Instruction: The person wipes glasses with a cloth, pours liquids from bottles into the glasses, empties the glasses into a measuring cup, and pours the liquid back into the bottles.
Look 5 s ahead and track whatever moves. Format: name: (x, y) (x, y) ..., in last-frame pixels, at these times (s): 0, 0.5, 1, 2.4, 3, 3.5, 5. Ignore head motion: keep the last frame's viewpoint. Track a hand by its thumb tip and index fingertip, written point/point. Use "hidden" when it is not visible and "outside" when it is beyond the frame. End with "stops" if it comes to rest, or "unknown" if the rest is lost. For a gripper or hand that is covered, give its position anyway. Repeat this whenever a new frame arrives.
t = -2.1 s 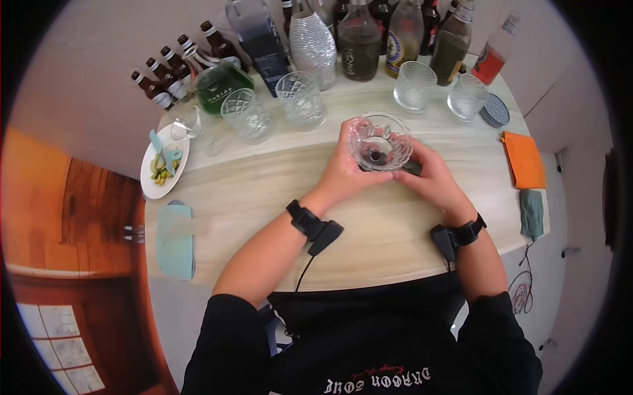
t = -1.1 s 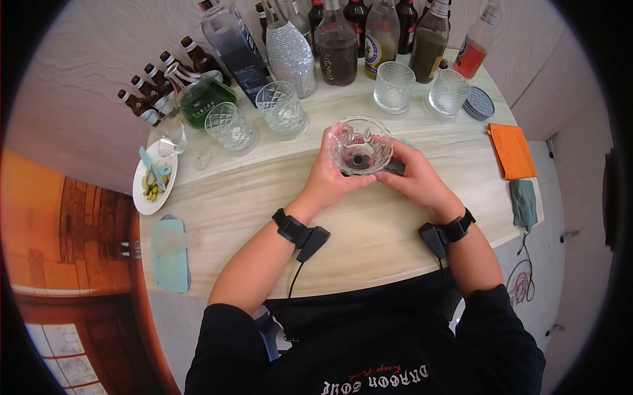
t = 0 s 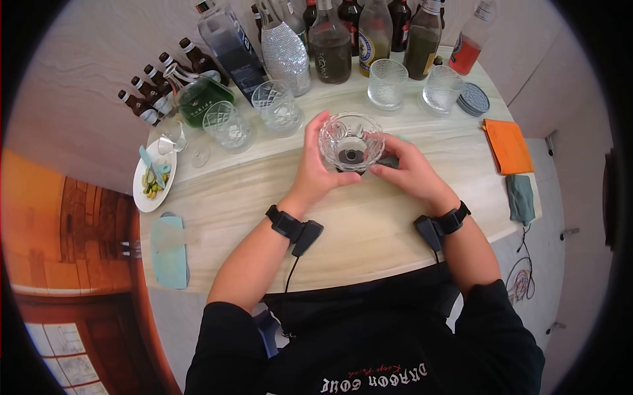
clear bottle with yellow and blue label: (374, 39) (374, 39) (374, 39) (374, 39) (374, 39) (374, 39) outside
left hand: (362, 178)/(331, 115) (357, 173)/(337, 126) (362, 172)/(346, 132) (361, 177)/(350, 138) (361, 175)/(351, 141) (359, 172)/(341, 128) (360, 177)/(351, 138)
right hand: (373, 170)/(365, 140) (374, 169)/(365, 141) (371, 165)/(362, 138) (373, 168)/(365, 141) (375, 169)/(364, 139) (388, 140)/(382, 118) unknown

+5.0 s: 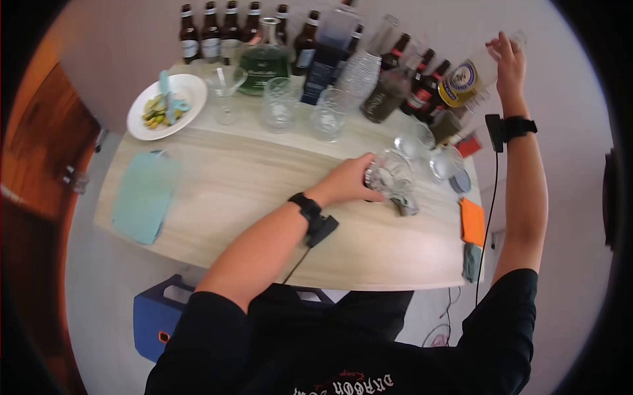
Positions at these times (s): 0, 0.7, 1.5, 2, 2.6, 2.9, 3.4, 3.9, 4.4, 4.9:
flared cut-glass goblet with dark base: (387, 175) (388, 174) (388, 178) (388, 181) (389, 181) (389, 180) (389, 179) (388, 178) (388, 188) (384, 209)
clear bottle with yellow and blue label: (473, 76) (452, 215) (446, 210) (446, 212) (448, 213) (447, 213) (448, 217) (479, 128) (441, 107) (386, 130)
left hand: (380, 201)/(382, 169) (381, 200)/(383, 167) (378, 204)/(386, 165) (380, 203)/(387, 163) (382, 201)/(387, 162) (381, 202)/(385, 164) (382, 203)/(385, 165) (383, 201)/(384, 167) (376, 212)/(389, 177) (361, 229)/(387, 199)
right hand: (501, 35)/(494, 40) (431, 170)/(440, 174) (422, 197)/(432, 188) (421, 201)/(431, 192) (421, 202)/(431, 194) (420, 198)/(430, 189) (425, 180)/(434, 177) (507, 67)/(500, 72) (471, 51)/(464, 57) (405, 83)/(399, 89)

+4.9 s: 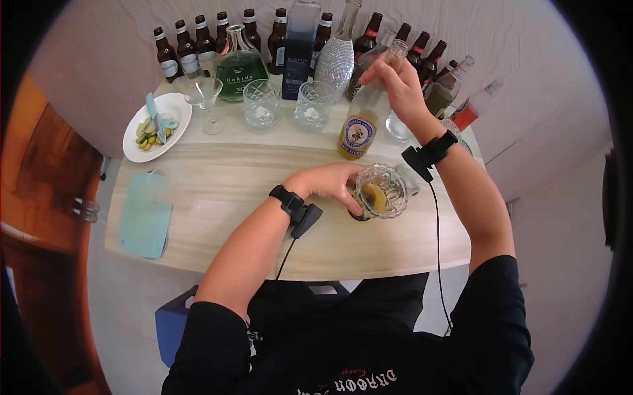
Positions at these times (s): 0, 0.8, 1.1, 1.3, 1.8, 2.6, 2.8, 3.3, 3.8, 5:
flared cut-glass goblet with dark base: (378, 194) (377, 196) (377, 196) (376, 196) (392, 185) (383, 175) (380, 174) (377, 170) (370, 164) (335, 164)
clear plastic measuring cup: (153, 193) (153, 193) (179, 185) (232, 177) (341, 185) (340, 186) (338, 187) (333, 190) (328, 189) (325, 185)
left hand: (356, 217)/(381, 183) (183, 212)/(151, 192) (195, 180)/(168, 158) (237, 172)/(216, 146) (331, 194)/(319, 164) (339, 203)/(328, 170) (338, 203)/(327, 170) (340, 204)/(328, 170) (340, 203)/(327, 170) (336, 202)/(329, 186)
right hand: (376, 61)/(372, 68) (463, 170)/(440, 130) (394, 233)/(402, 163) (373, 230)/(381, 166) (385, 214)/(391, 161) (385, 208)/(379, 155) (385, 207)/(379, 155) (389, 204)/(377, 150) (388, 192)/(373, 139) (364, 184)/(319, 133)

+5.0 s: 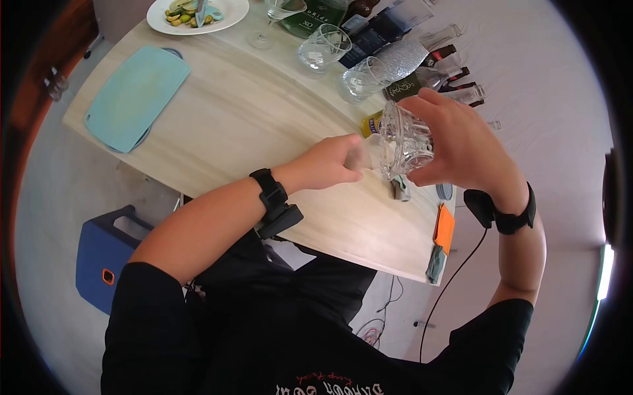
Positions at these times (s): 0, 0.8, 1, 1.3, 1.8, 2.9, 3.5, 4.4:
flared cut-glass goblet with dark base: (407, 141) (400, 142) (393, 139) (381, 142) (398, 158) (402, 174) (378, 167) (376, 169)
clear plastic measuring cup: (366, 154) (363, 156) (352, 160) hidden hidden hidden hidden hidden
left hand: (359, 174)/(358, 156) (360, 179)/(357, 164) (358, 181)/(357, 166) (358, 179)/(360, 159) (345, 175)/(338, 167) (327, 165)/(325, 152) (314, 161)/(318, 150) (316, 161)/(320, 151)
right hand: (424, 171)/(411, 109) (420, 166)/(404, 111) (415, 164)/(410, 118) (410, 155)/(417, 137) (414, 168)/(411, 150) (411, 159)/(413, 148) (396, 154)/(384, 127) (395, 161)/(377, 124)

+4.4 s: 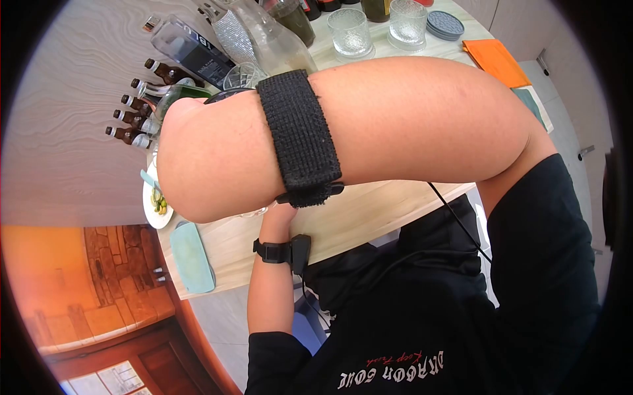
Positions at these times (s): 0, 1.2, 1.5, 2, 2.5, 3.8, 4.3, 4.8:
flared cut-glass goblet with dark base: (252, 213) (253, 215) (252, 214) (240, 192) (241, 163) (228, 174) stops
right hand: (260, 183)/(223, 183) (261, 184)/(241, 184) (263, 179)/(250, 175) (280, 159)/(253, 147) (271, 164)/(210, 147) (256, 177)/(197, 162) (253, 176)/(200, 167) (256, 175)/(202, 170)

